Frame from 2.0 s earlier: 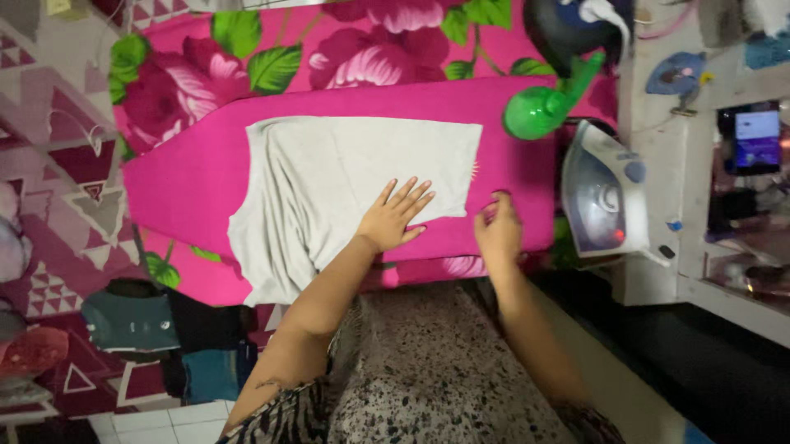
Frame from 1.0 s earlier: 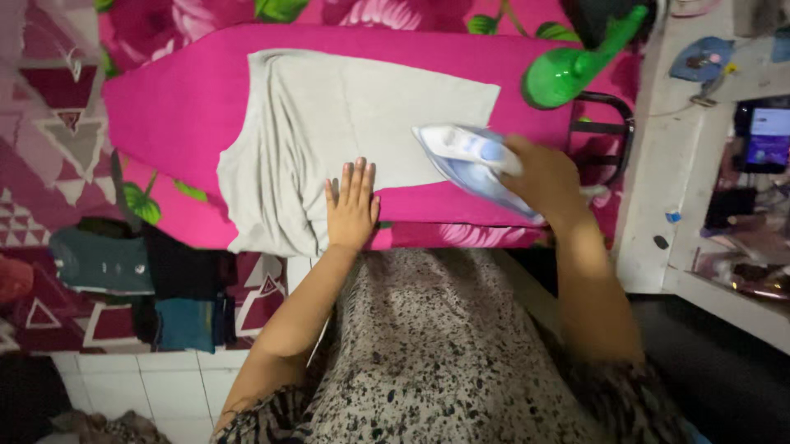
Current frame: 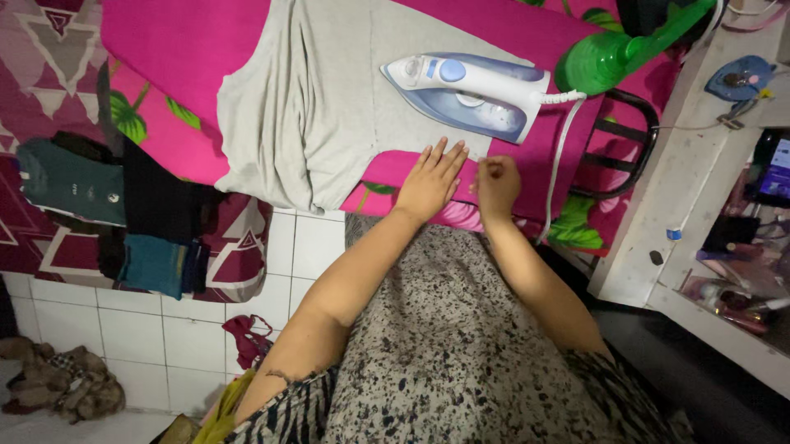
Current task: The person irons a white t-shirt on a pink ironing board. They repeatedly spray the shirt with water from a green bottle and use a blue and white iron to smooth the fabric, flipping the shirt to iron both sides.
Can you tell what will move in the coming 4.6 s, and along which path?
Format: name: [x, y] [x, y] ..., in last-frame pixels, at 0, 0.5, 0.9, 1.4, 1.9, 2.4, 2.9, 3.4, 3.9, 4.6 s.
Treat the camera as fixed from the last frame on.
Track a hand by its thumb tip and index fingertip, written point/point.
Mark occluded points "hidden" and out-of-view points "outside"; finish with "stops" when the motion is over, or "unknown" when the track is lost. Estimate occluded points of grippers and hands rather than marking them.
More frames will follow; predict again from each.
blue and white iron: [469, 92] [451, 90] [462, 126] [454, 105] [419, 86] [404, 119] [354, 39] [422, 77] [403, 122] [498, 131]
left hand: [457, 181]/[465, 150] [443, 184]/[452, 150] [365, 169]/[351, 133] [359, 170]/[349, 136] [357, 161]/[351, 135] [333, 122]/[332, 91] [326, 115]/[326, 80] [322, 113]/[324, 81] [332, 116]/[338, 86] [376, 136]/[381, 95]
right hand: [481, 160]/[486, 163] [458, 89]/[474, 67] [477, 129]/[485, 118] [477, 106]/[484, 93] [416, 83]/[437, 78] [401, 115]/[422, 105] [349, 33]/[372, 2] [424, 78]/[448, 67] [405, 127]/[428, 116] [505, 127]/[530, 129]

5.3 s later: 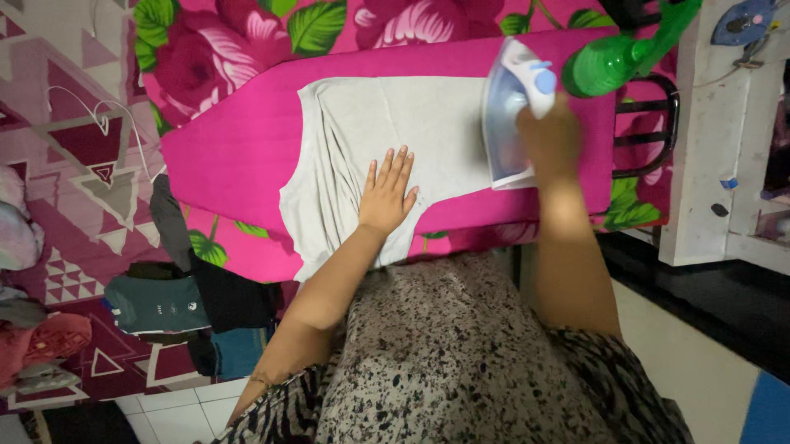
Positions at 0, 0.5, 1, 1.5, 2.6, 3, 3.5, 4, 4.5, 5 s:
blue and white iron: [518, 117] [447, 133] [467, 171] [563, 177] [694, 148] stops
green spray bottle: [617, 59] [617, 59] [617, 59] [617, 59] [633, 117] [551, 208] [521, 232] [621, 91] outside outside
left hand: [415, 189]/[410, 153] [399, 179]/[394, 148] [395, 175]/[385, 143] [454, 162]/[448, 128] [659, 131]/[628, 117] [523, 186]/[509, 175] [455, 223]/[449, 218] [503, 191]/[501, 184] [485, 166]/[485, 154] [307, 220]/[282, 226]
right hand: [526, 105]/[547, 94] [454, 140]/[461, 119] [476, 177]/[494, 160] [578, 177]/[598, 173] [617, 135]/[663, 86] [531, 163]/[521, 175] [474, 201]/[476, 203] [616, 55]/[665, 10] outside [416, 131]/[425, 97]

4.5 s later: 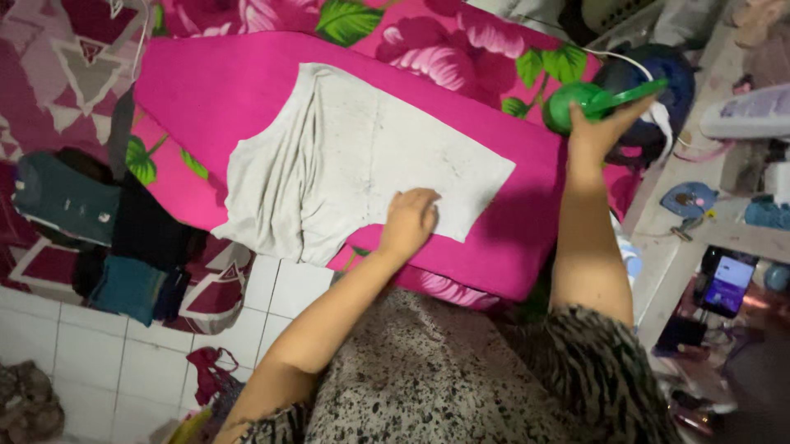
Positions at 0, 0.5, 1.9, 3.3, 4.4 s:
white t-shirt: [348, 166] [348, 164] [317, 85] [295, 91] outside
left hand: [431, 208]/[436, 197] [248, 178]/[220, 172] [236, 160]/[234, 154] [18, 27]/[28, 8] outside
right hand: [576, 103]/[657, 87] [389, 150]/[411, 125] unknown

